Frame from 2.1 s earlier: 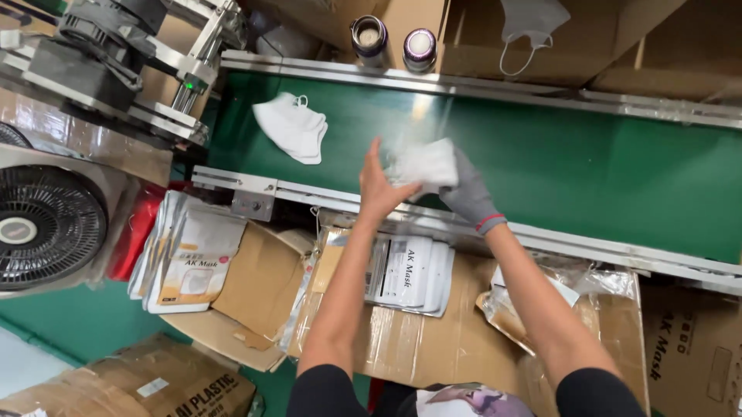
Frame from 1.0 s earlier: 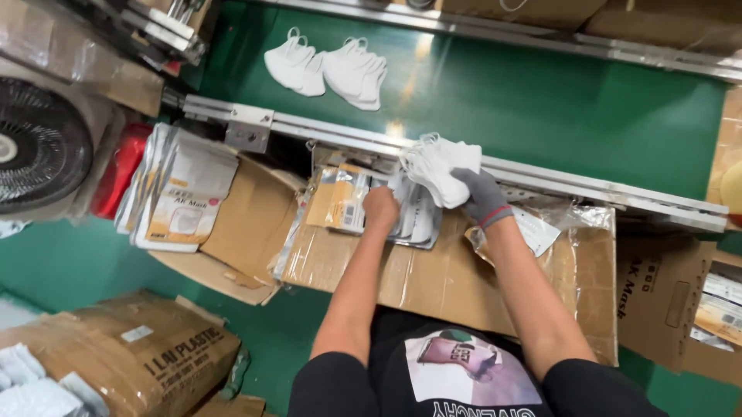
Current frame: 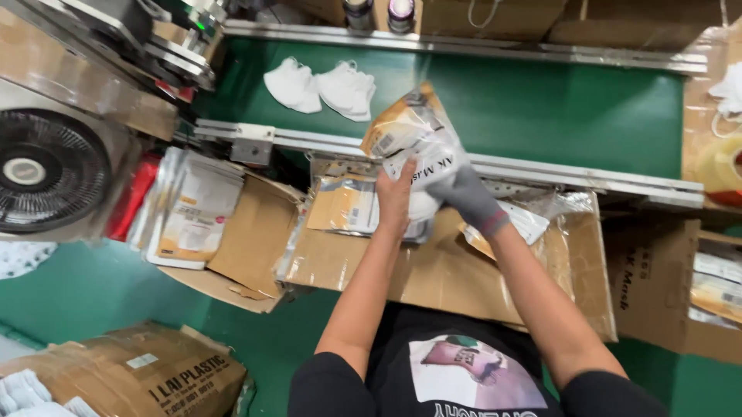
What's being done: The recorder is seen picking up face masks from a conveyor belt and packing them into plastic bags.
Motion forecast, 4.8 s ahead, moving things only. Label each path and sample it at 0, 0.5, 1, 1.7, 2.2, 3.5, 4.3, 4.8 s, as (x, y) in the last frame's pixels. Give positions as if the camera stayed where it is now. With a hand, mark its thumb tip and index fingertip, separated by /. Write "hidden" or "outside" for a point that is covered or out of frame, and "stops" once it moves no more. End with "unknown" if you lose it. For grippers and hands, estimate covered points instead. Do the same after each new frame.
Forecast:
AK Mask plastic bag: (415, 141) (429, 193) (442, 199) (479, 245) stops
stack of white face masks: (347, 90) (347, 90) (347, 90) (347, 90) (429, 23) outside (483, 23) (467, 80)
left hand: (421, 165)/(411, 156) (431, 171)/(419, 155) (437, 158)/(431, 160) (415, 177)/(414, 173) (447, 133)/(438, 117) (434, 103)/(432, 97) (462, 124)/(460, 114) (432, 140)/(412, 112)
right hand: (440, 170)/(436, 158) (432, 191)/(431, 177) (441, 176)/(449, 178) (497, 165)/(505, 167) (433, 87)/(448, 83) (442, 72)/(444, 63) (475, 105)/(477, 96) (478, 126)/(492, 112)

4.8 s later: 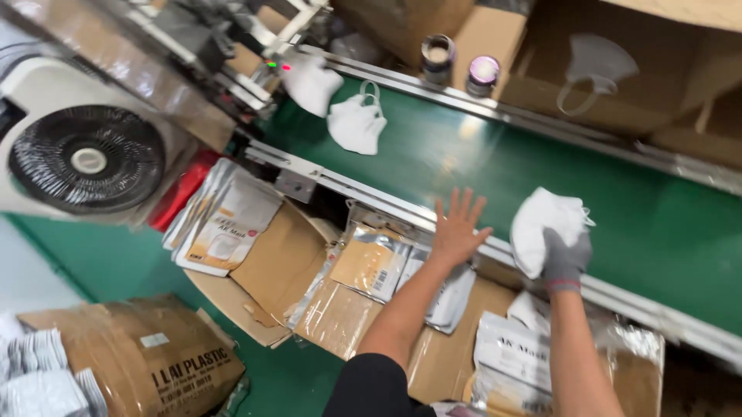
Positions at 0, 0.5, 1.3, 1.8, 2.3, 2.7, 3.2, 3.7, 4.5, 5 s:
stack of white face masks: (546, 228) (542, 224) (466, 176) (456, 183) (660, 174) (484, 255) (452, 268) (462, 280) hidden hidden
AK Mask plastic bag: (380, 269) (380, 269) (380, 269) (380, 269) (390, 272) (385, 272) (390, 261) (460, 217) (467, 269) (486, 306)
left hand: (489, 229)/(475, 194) (491, 216)/(474, 195) (447, 197)/(441, 168) (451, 203)/(434, 173) (424, 278)/(423, 278) (426, 273)/(423, 271) (433, 262)/(434, 256) (458, 239)/(456, 227) (466, 231)/(464, 223) (486, 271)/(478, 270)
right hand: (544, 227)/(564, 215) (547, 227)/(564, 211) (481, 181)/(497, 151) (458, 214)/(471, 187) (560, 200)/(557, 178) (492, 257)/(496, 242) (464, 265)/(476, 254) (477, 256)/(480, 235) (499, 272)/(517, 262) (497, 274)/(499, 269)

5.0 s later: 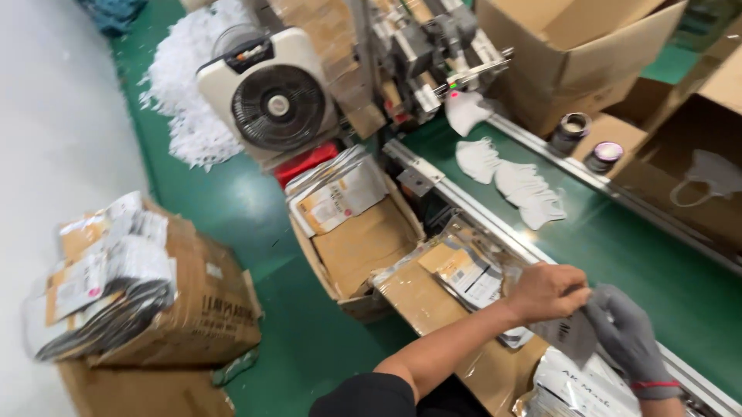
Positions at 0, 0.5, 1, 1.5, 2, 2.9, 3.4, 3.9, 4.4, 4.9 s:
AK Mask plastic bag: (576, 392) (580, 388) (717, 410) (594, 380) stops
AK Mask plastic bag: (568, 329) (540, 292) (560, 405) stops
stack of white face masks: (529, 193) (529, 193) (529, 193) (529, 193) (566, 189) (612, 236) (615, 230) (621, 196) (631, 268) (633, 270)
left hand: (587, 291)/(575, 291) (527, 251)/(521, 258) outside (563, 350)/(568, 345) (513, 206)/(502, 200) (549, 260)/(544, 237) (544, 242)/(540, 228) (568, 263)/(567, 260) (559, 258)/(547, 237) (559, 258)/(551, 236)
right hand: (587, 304)/(588, 303) (553, 389)/(557, 386) outside (626, 329)/(637, 333) (545, 214)/(553, 215) (582, 276)/(589, 275) (584, 276)/(596, 273) (581, 249)/(590, 247) (604, 305)/(616, 300) (610, 300)/(623, 297)

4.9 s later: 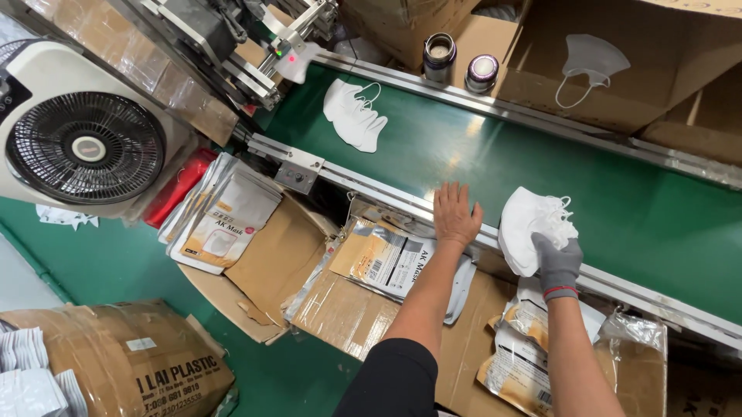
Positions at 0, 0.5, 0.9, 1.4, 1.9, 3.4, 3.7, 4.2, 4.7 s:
stack of white face masks: (534, 228) (531, 230) (535, 224) (554, 185) (522, 137) (521, 178) (508, 225) (467, 239) (458, 250)
AK Mask plastic bag: (380, 258) (380, 258) (380, 258) (380, 258) (380, 258) (380, 258) (394, 263) (395, 245) (404, 227)
left hand: (478, 205)/(464, 184) (476, 207)/(463, 187) (480, 205)/(469, 184) (429, 154)/(422, 149) (440, 128)/(426, 122) (460, 233)/(453, 212) (424, 275)/(420, 275) (436, 256)/(436, 257) (446, 259)/(445, 249)
right hand: (537, 233)/(549, 223) (537, 234)/(549, 225) (539, 232)/(551, 221) (545, 215)/(554, 202) (522, 172)/(526, 162) (515, 196)/(523, 175) (505, 231)/(514, 218) (473, 247)/(468, 240) (449, 255)/(446, 253)

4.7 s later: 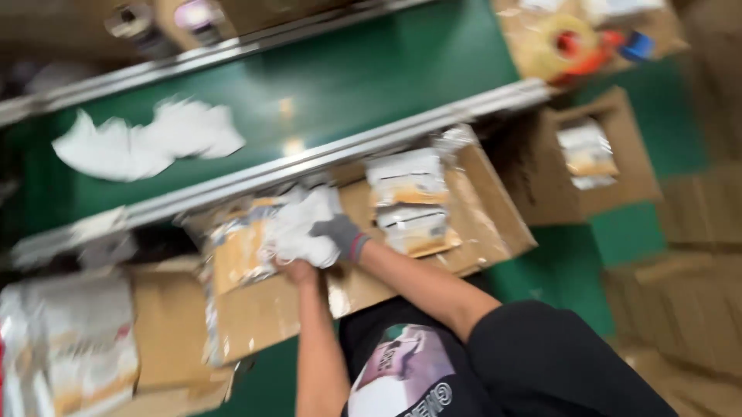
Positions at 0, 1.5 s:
stack of white face masks: (301, 226) (321, 185)
AK Mask plastic bag: (248, 243) (296, 185)
left hand: (310, 235)/(303, 227) (310, 215)/(326, 197)
right hand: (312, 228)/(311, 226) (326, 208)/(318, 191)

